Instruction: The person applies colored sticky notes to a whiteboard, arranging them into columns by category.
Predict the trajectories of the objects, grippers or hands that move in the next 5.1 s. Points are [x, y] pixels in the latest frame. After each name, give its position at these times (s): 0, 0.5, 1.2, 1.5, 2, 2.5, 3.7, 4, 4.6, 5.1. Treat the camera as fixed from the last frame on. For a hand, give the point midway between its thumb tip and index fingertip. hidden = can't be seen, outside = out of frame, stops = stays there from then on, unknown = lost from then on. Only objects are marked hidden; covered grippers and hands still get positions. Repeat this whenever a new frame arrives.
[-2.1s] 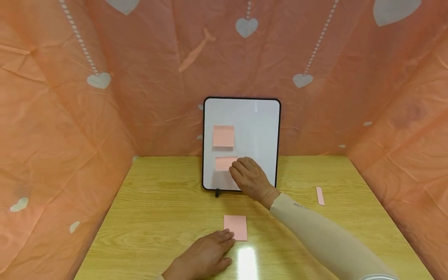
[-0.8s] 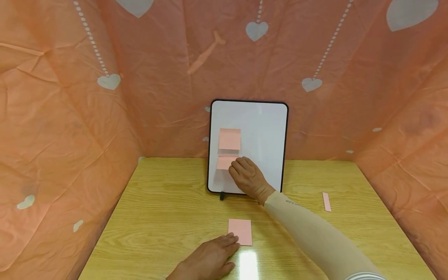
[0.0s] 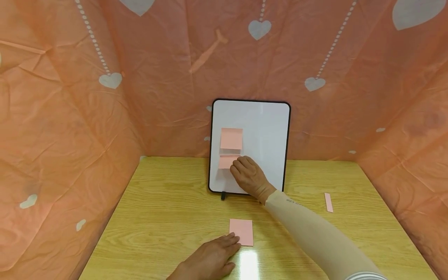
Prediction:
left hand: [236, 256] [235, 253] [236, 254] [236, 255] [238, 253] [226, 218] [221, 170] [221, 170] [229, 169] [218, 169]

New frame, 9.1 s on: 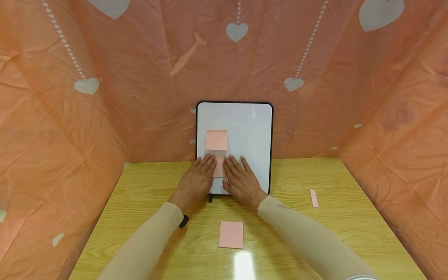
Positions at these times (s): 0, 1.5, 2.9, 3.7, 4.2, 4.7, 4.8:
pink square sticky note pad: [231, 235] [231, 235] [229, 234] [204, 233] [201, 232] [203, 231] [198, 227]
narrow pink sticky note pad: [314, 198] [314, 198] [315, 197] [283, 209] [250, 220] [239, 224] [239, 224]
left hand: [212, 170] [212, 190] [230, 244] [203, 241] [200, 239] [206, 235] [212, 233]

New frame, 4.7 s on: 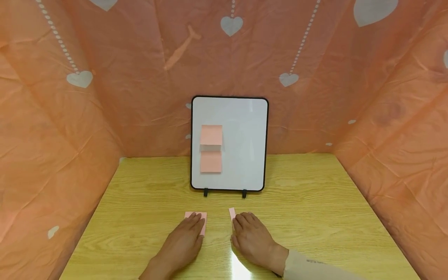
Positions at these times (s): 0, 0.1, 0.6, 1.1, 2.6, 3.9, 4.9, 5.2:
left hand: [200, 228] [206, 227] [227, 229] [228, 230] [228, 230] [230, 244] [233, 248] [232, 248]
right hand: [230, 228] [231, 227] [240, 226] [234, 229] [235, 223] [233, 218] [234, 208] [236, 205]

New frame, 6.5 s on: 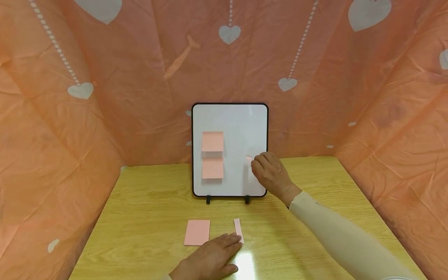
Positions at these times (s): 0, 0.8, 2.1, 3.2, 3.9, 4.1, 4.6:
narrow pink sticky note strip: [250, 159] [250, 139] [247, 138] [246, 144] stops
left hand: [237, 256] [238, 256] [238, 255] [239, 257] [238, 257] [238, 255] [236, 210]
right hand: [252, 164] [252, 143] [246, 143] [244, 150] [245, 153] stops

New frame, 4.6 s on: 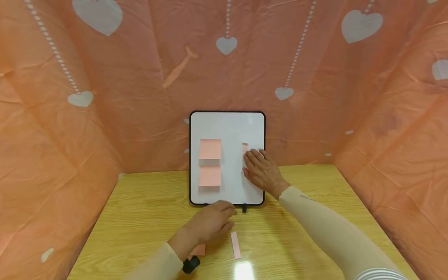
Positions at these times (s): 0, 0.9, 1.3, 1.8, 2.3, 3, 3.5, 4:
left hand: [233, 218] [240, 161] [239, 155] stops

